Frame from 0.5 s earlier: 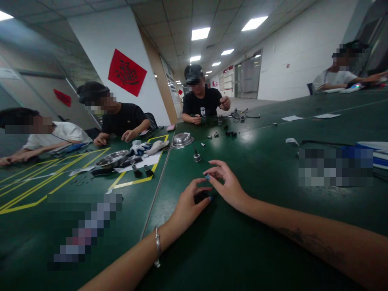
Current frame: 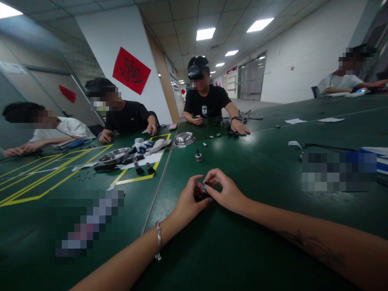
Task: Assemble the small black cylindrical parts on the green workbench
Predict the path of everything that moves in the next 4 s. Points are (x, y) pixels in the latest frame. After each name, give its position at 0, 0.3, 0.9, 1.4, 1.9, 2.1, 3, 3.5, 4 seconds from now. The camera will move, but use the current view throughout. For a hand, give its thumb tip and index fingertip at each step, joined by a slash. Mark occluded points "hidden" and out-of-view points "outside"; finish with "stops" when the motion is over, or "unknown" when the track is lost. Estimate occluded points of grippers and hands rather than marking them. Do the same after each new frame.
black cylindrical part: (199, 192) (199, 193) (201, 195) (184, 193) (143, 186) (135, 174) stops
black cylindrical part: (150, 170) (150, 170) (150, 170) (150, 170) (150, 170) (150, 170) (149, 170) (157, 173) hidden
small silver metal sleeve: (204, 187) (202, 189) (205, 187) (183, 187) (139, 180) (134, 166) stops
left hand: (210, 199)/(205, 178) (210, 200)/(207, 180) (208, 199)/(208, 180) (187, 198)/(190, 192) (143, 184)/(145, 180) (137, 179)/(136, 170) (151, 173)/(150, 163) (157, 175)/(160, 172) (158, 174)/(159, 171)
right hand: (206, 188)/(206, 181) (204, 192)/(202, 186) (203, 195)/(203, 180) (212, 176)/(209, 171) (212, 177)/(207, 175) (212, 178)/(208, 174) (210, 181)/(205, 175) (209, 185)/(202, 178) (208, 187)/(201, 182)

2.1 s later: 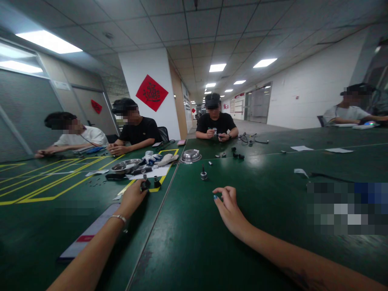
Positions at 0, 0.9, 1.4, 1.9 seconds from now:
black cylindrical part: (157, 184) (158, 182) (165, 186) hidden
left hand: (145, 190)/(146, 182) (159, 185)/(159, 176) (164, 189)/(167, 186) (165, 187)/(166, 185)
right hand: (217, 198)/(213, 193) (214, 201)/(210, 194) (213, 205)/(207, 197) (212, 207)/(206, 200)

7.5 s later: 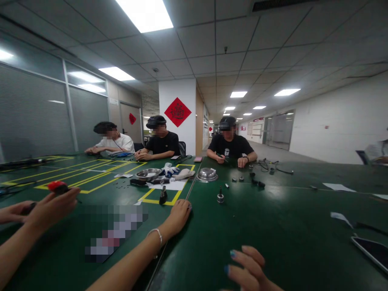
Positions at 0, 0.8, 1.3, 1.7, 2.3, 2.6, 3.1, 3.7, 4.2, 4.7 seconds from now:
black cylindrical part: hidden (221, 237) (214, 232) (221, 239) (221, 241) stops
small silver metal sleeve: hidden hidden (230, 227) (228, 228) (226, 236) (227, 232) (227, 238) (228, 245) (227, 236) (227, 237)
left hand: (189, 207)/(191, 208) (212, 246)/(225, 223) (217, 241)/(215, 233) (228, 257)/(231, 233) (227, 253)/(234, 236) (226, 256)/(233, 235) (228, 255)/(236, 239) (222, 257)/(232, 247) (227, 256)/(234, 241) (228, 256)/(234, 241)
right hand: (224, 279)/(215, 281) (225, 248)/(216, 237) (233, 236)/(223, 218) (229, 241)/(225, 232) (226, 242)/(218, 234) (227, 240)/(222, 231) (229, 248)/(224, 239) (228, 253)/(225, 248) (228, 245)/(226, 240) (228, 243)/(227, 238)

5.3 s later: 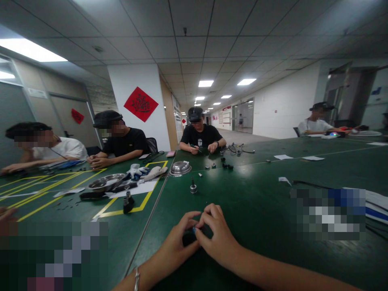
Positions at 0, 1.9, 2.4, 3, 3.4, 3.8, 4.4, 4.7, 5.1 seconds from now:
black cylindrical part: (128, 205) hidden hidden hidden (185, 235) (190, 233) (188, 226) stops
black cylindrical part: (190, 237) hidden (131, 204) (130, 200) stops
small silver metal sleeve: (128, 195) hidden hidden hidden (186, 233) (186, 236) (184, 244) (183, 247) (181, 253)
small silver metal sleeve: (196, 229) hidden (129, 194) stops
right hand: (201, 231)/(200, 232) (203, 242)/(191, 233) (202, 245)/(190, 236) (198, 251)/(187, 239) (200, 248)/(189, 235) (199, 245)/(190, 232) (199, 244)/(191, 229) (196, 250)/(187, 240) (192, 253)/(184, 238)

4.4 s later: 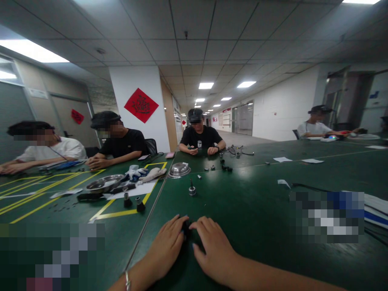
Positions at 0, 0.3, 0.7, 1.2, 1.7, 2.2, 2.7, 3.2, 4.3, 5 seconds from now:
black cylindrical part: (186, 229) (187, 229) (187, 229) (186, 229) (183, 229) (181, 237) (183, 238) stops
small silver metal sleeve: (181, 247) (180, 251) (178, 257) (178, 257) (184, 247) (188, 235) (193, 235) stops
left hand: (179, 234)/(187, 221) (181, 232)/(189, 220) (178, 229)/(189, 221) (179, 232)/(189, 221) (184, 228)/(190, 221) (189, 242)/(195, 237) (191, 241)/(194, 235) (193, 245)/(198, 237) stops
right hand: (197, 247)/(188, 232) (193, 254)/(185, 243) (189, 257)/(182, 242) (184, 276)/(176, 249) (190, 255)/(184, 246) (196, 243)/(187, 236) (196, 237)/(187, 233) (195, 237)/(187, 235) (197, 239)/(191, 232) (197, 235)/(191, 232)

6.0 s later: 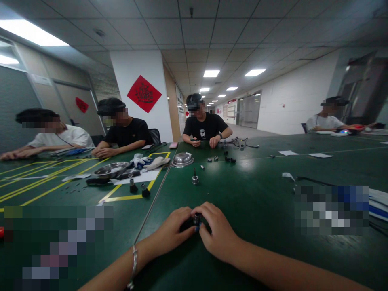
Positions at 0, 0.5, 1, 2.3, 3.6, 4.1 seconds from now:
black cylindrical part: (189, 223) (188, 223) (189, 221) (135, 193) stops
black cylindrical part: (145, 192) (145, 192) (145, 192) (145, 192) (154, 193) (152, 192)
small silver metal sleeve: (196, 219) (195, 219) (196, 216) (132, 183) stops
left hand: (196, 229)/(200, 222) (196, 228)/(199, 222) (195, 227)/(200, 208) (137, 195)/(130, 185) (156, 197)/(159, 189) (152, 195)/(153, 197)
right hand: (203, 226)/(192, 217) (198, 224)/(190, 217) (201, 222)/(197, 203) (202, 226)/(190, 224) (201, 227)/(190, 227) (201, 229)/(190, 228)

